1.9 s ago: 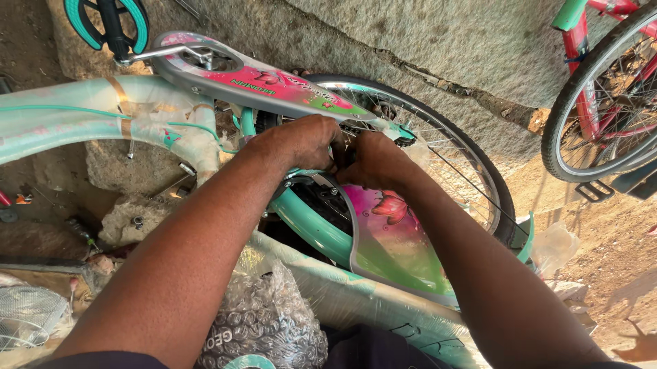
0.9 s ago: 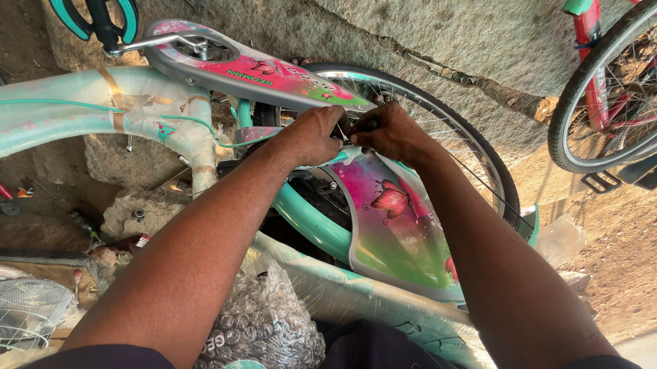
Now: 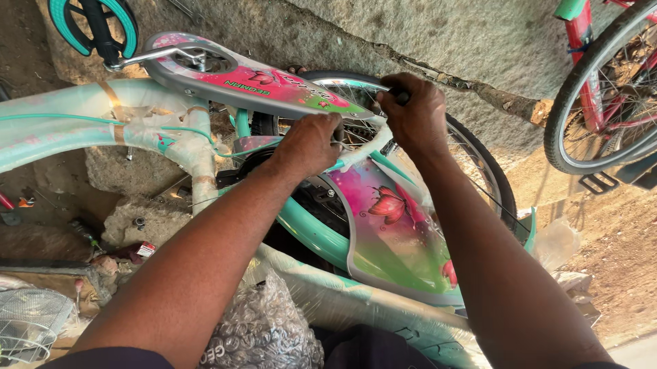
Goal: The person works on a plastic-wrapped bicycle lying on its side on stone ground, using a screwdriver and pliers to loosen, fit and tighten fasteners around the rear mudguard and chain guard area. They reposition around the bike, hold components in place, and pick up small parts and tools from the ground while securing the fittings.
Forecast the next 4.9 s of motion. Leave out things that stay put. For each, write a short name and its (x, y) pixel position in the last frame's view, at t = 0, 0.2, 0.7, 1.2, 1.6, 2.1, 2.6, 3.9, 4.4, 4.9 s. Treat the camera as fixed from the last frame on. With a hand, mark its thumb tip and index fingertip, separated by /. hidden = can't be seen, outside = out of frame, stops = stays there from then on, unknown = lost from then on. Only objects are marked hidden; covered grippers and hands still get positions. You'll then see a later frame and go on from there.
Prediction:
plastic-wrapped teal bicycle: (236, 176) (236, 176) (232, 216) (225, 249) (277, 252) (318, 268) (257, 174) (222, 164) stops
green-handled screwdriver: (385, 103) (428, 138) (432, 215) hidden hidden hidden hidden (346, 210) (336, 209) (335, 204)
left hand: (335, 148)/(334, 133) (308, 103)/(303, 90) (186, 259)/(173, 232) (173, 297)/(161, 263) (132, 313)/(120, 268) unknown
right hand: (381, 94)/(385, 82) (413, 138)/(420, 128) (449, 255)/(457, 256) (445, 217)/(453, 220) (453, 220)/(455, 224) (396, 278)/(405, 279) (406, 237)/(410, 237) (381, 178)/(392, 175) (370, 164)/(376, 166) (352, 160)/(365, 163)

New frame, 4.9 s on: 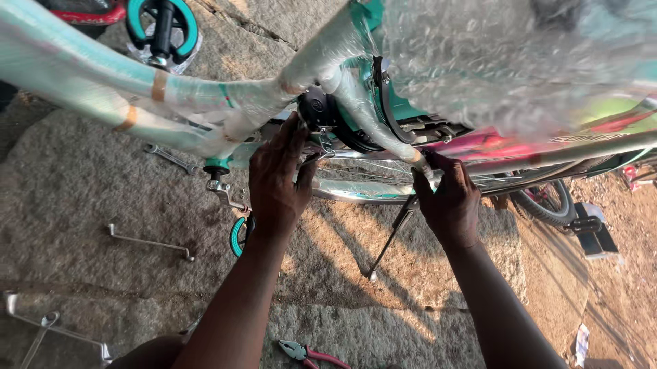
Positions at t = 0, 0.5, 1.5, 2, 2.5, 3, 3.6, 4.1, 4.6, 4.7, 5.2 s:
green-handled screwdriver: (431, 246) (425, 244) (427, 232) (397, 275) (370, 313) stops
black ring lock with keys: (322, 113) (327, 107) (352, 91) (353, 102) (323, 114) (312, 111) (317, 114) (311, 111) (312, 111) (315, 114) (345, 138)
left hand: (319, 157)/(304, 123) (320, 128)/(331, 118) (358, 115)/(324, 88) (366, 125)/(327, 89) (370, 153)/(312, 99) (357, 159)/(307, 106) (368, 154)/(309, 92) (363, 153)/(307, 101) (364, 150)/(302, 104) (363, 151)/(302, 104) (361, 151)/(308, 113)
right hand: (415, 173)/(433, 155) (416, 172)/(438, 156) (428, 173)/(451, 154) (394, 228)/(398, 220) (348, 187)/(361, 171) (347, 179)/(357, 156) (434, 164)/(431, 158) (436, 159)/(438, 152) (428, 164)/(426, 154) (431, 160)/(430, 153) (432, 165)/(426, 159)

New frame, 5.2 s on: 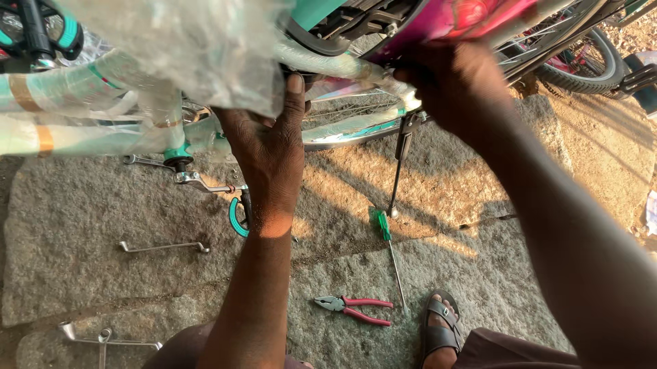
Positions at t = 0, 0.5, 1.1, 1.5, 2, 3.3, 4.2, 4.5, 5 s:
black ring lock with keys: (287, 77) (230, 67) (227, 69) (228, 68) (238, 53) hidden (225, 78) (235, 70) (253, 51)
left hand: (294, 86)/(224, 62) (303, 89)/(212, 58) (307, 96)/(213, 74) (322, 109)/(230, 85) (324, 90)/(240, 64) (278, 109)/(218, 93) (243, 102)/(225, 97) (242, 99)/(225, 77) (289, 80)/(235, 38)
right hand: (398, 71)/(391, 66) (439, 59)/(437, 59) (393, 78)/(397, 75) (402, 70)/(408, 67) (410, 89)/(430, 78) (390, 201)/(391, 195) (608, 9)/outside outside outside

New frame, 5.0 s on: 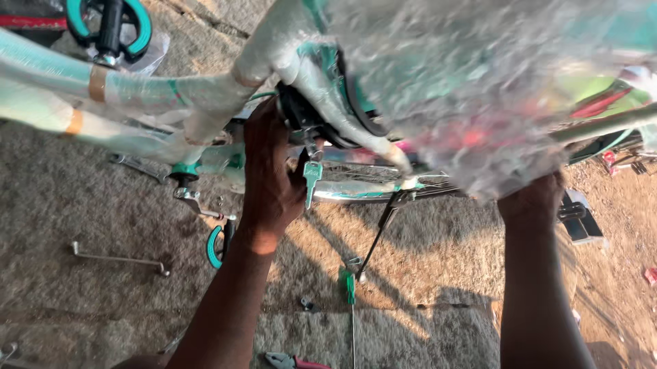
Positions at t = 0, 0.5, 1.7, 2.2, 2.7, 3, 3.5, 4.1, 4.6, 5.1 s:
red-handled pliers: (296, 362) (296, 362) (296, 362) (296, 362) (296, 362) (296, 362) (296, 362) (296, 362) (296, 362) outside
black ring lock with keys: (303, 113) (294, 103) (286, 99) (306, 92) (308, 90) (314, 89) (312, 84) (312, 85) hidden hidden
small metal clamp: (353, 262) hidden (315, 215) hidden hidden hidden hidden hidden hidden hidden
left hand: (322, 143)/(295, 101) (298, 119)/(287, 110) (318, 115)/(297, 72) (344, 111)/(296, 74) (344, 117)/(304, 75) (346, 114)/(309, 69) (351, 112)/(288, 65) (354, 120)/(268, 70) (355, 126)/(325, 114) (335, 128)/(308, 122)
right hand: (539, 143)/(527, 135) (429, 215)/(426, 212) (319, 220)/(317, 213) (347, 168)/(339, 151) (342, 151)/(330, 127) (344, 145)/(331, 125) (347, 136)/(330, 116) (369, 127)/(349, 115) (371, 131)/(349, 127) outside/(296, 356)

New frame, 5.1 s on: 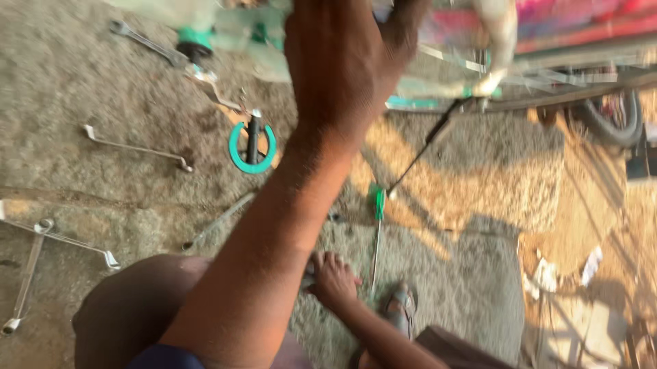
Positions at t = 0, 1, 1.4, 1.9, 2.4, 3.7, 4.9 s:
red-handled pliers: (331, 279) (463, 40) (467, 46) (451, 38) hidden (335, 256) (335, 256)
left hand: outside outside outside outside outside (502, 19)/outside outside/(433, 37)
right hand: (309, 289)/(318, 257) (476, 64)/(503, 61) (497, 77)/(512, 74) (472, 64)/(499, 68) (522, 51)/(506, 69) (471, 129)/(474, 119) (489, 2)/outside

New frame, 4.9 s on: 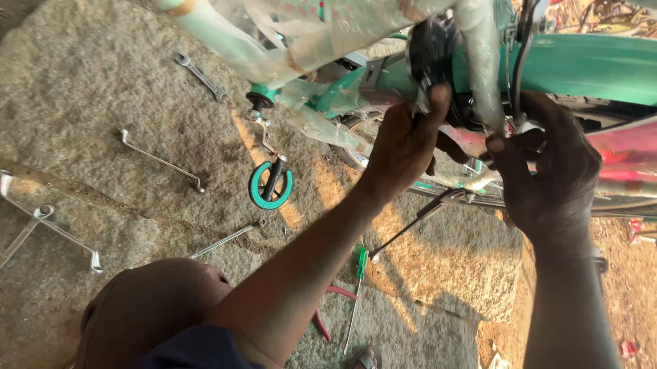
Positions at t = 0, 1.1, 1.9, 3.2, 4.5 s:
red-handled pliers: (324, 305) (324, 305) (324, 305) (511, 211) (523, 220)
black ring lock with keys: (435, 59) (460, 64) hidden (430, 68) (463, 76)
left hand: (450, 98)/(447, 146) (471, 92)/(463, 139) unknown
right hand: (492, 137)/(523, 93) (495, 143)/(517, 141) (353, 276)/(364, 252) (515, 250)/(461, 225) (555, 284)/(504, 236)

